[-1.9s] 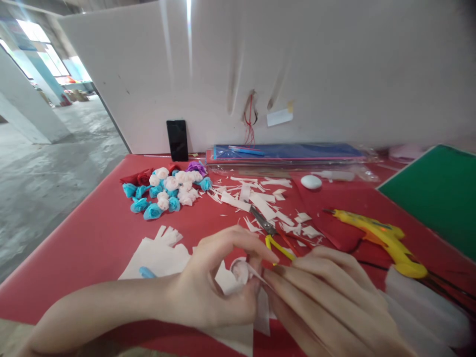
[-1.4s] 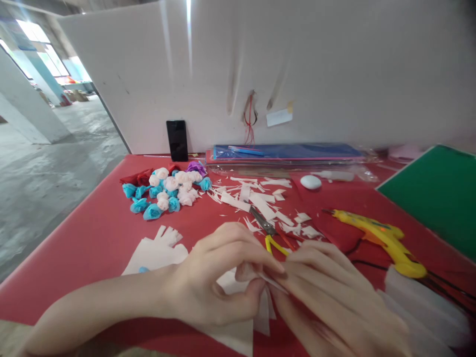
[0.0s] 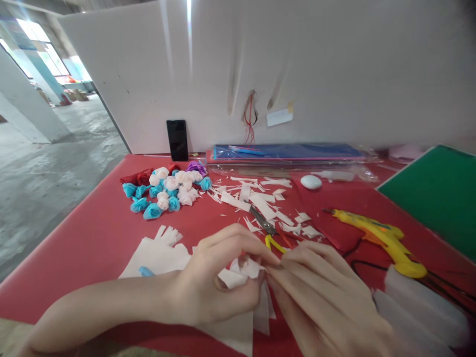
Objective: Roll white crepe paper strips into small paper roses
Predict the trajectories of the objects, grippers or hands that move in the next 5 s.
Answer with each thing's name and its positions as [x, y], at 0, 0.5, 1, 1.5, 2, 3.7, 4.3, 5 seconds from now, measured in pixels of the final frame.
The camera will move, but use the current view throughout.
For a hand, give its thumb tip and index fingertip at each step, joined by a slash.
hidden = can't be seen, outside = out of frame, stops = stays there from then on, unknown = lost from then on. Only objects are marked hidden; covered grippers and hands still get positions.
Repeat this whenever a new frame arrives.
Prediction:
white paper rose bud: [252, 268] [254, 262] [280, 255] [289, 287] [304, 304] [281, 282] [283, 293] [298, 317]
left hand: [253, 272]/[278, 264] [262, 271]/[268, 240] [250, 232]/[261, 248] [269, 270]/[265, 289] [272, 276]/[272, 299] [284, 280]/[302, 299] [276, 283]/[297, 330] [273, 276]/[268, 299]
right hand: [281, 271]/[261, 273] [288, 270]/[262, 264] [278, 243]/[272, 263] [271, 273]/[273, 291] [278, 287]/[294, 311] unknown

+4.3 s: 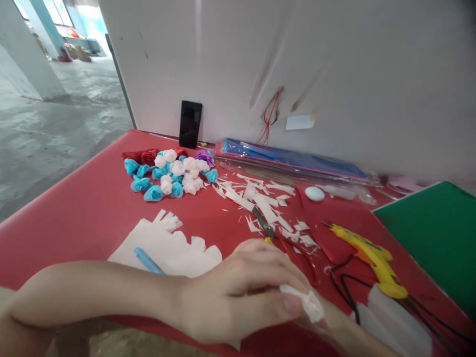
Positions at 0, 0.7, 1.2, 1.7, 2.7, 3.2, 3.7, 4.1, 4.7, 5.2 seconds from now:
white paper rose bud: [309, 302] [319, 328] [308, 335] [312, 328] [309, 319] [301, 315] [304, 258] [297, 259] [303, 260] [311, 281]
left hand: [303, 291]/[320, 343] [299, 283]/[292, 307] [298, 309]/[291, 317] [302, 306]/[299, 316] [295, 293]/[312, 314] [289, 284]/[325, 326] [283, 254]/[298, 240] [286, 255]/[288, 236] [289, 260]/[287, 239] [297, 278]/[298, 262]

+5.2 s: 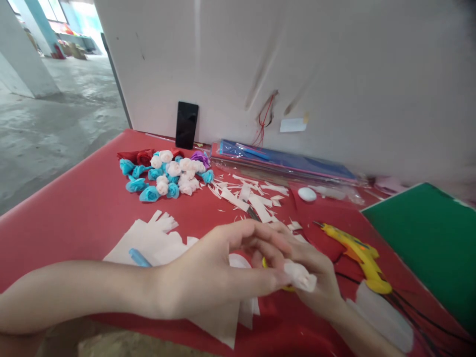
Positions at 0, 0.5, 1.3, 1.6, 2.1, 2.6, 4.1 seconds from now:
white paper rose bud: [300, 277] [297, 295] [289, 301] [283, 300] [291, 277] [288, 249] [280, 246]
left hand: [287, 274]/[289, 259] [290, 276]/[288, 287] [290, 282]/[285, 293] [284, 281]/[289, 306] [279, 256]/[303, 287] [266, 237]/[293, 254] [274, 254]/[283, 261]
right hand: [278, 270]/[265, 269] [293, 273]/[276, 270] [288, 278]/[269, 276] [284, 279]/[265, 276] [277, 262]/[265, 271] [274, 243]/[251, 254] [272, 250]/[264, 283]

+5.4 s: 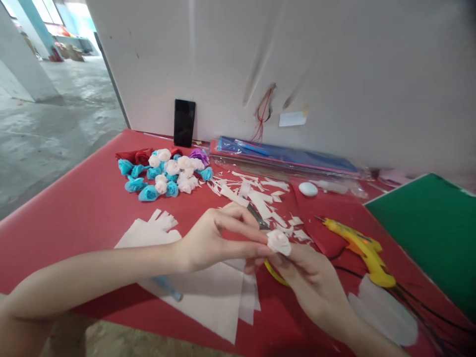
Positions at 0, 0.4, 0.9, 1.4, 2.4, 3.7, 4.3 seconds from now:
white paper rose bud: [278, 242] [275, 242] [277, 226] [232, 230] [224, 238] [256, 231] [288, 285]
white crepe paper petal: [248, 286] [248, 286] [248, 286] [248, 286] [248, 286] [221, 243] [284, 240]
left hand: [273, 252]/[285, 251] [268, 250]/[277, 249] [251, 228]/[260, 226] [206, 251]/[215, 248] [204, 252]/[215, 251] [207, 228]/[211, 232] [276, 234]/[287, 229]
right hand: [266, 249]/[245, 264] [266, 246]/[249, 256] [270, 236]/[256, 246] [235, 239]/[234, 256] [232, 245]/[233, 263] [256, 236]/[245, 242] [277, 260]/[256, 258]

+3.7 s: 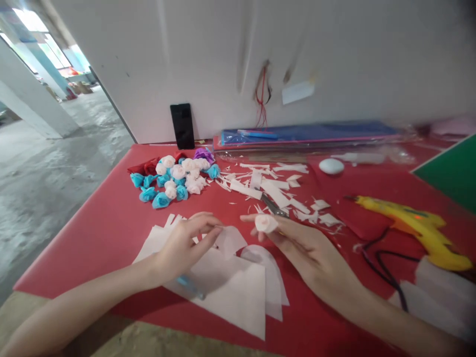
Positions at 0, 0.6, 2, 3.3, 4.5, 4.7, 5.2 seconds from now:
white paper rose bud: [266, 224] [305, 279] [310, 246] [300, 233] [303, 237] [304, 239] [291, 233]
white crepe paper petal: [230, 241] [289, 232] [293, 235] [288, 231] [292, 247] [294, 249] [289, 248]
left hand: [217, 228]/[221, 231] [273, 228]/[286, 221] [300, 245]/[308, 257] [292, 239]/[282, 270] [295, 244]/[299, 274] [292, 252]/[308, 262] [289, 245]/[286, 258]
right hand: [266, 230]/[255, 237] [290, 253]/[267, 253] [287, 240]/[279, 264] [281, 242]/[274, 265] [292, 260]/[272, 279] [296, 266]/[279, 291] [289, 259]/[259, 265]

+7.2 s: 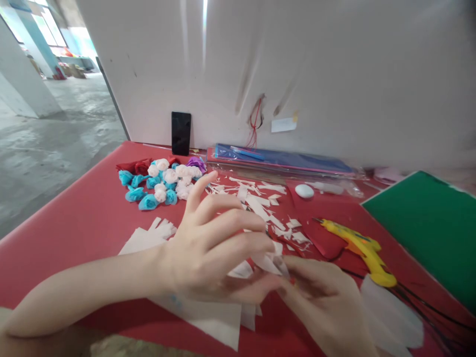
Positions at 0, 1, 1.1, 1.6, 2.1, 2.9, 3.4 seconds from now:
white paper rose bud: [271, 262] [271, 270] [272, 270] [270, 267] [277, 255] [276, 259] [280, 282]
white crepe paper petal: [268, 264] [273, 273] [273, 273] [272, 269] [280, 257] [279, 264] [281, 285]
left hand: [280, 270]/[269, 248] [249, 248]/[269, 244] [250, 248]/[270, 245] [245, 246]/[272, 234] [258, 239]/[262, 244] [266, 248]/[262, 246] [261, 259]/[266, 264]
right hand: [273, 263]/[270, 297] [274, 265]/[273, 295] [273, 267]/[271, 292] [267, 268]/[272, 302] [269, 258]/[265, 284] [271, 267]/[268, 297] [271, 275]/[270, 297]

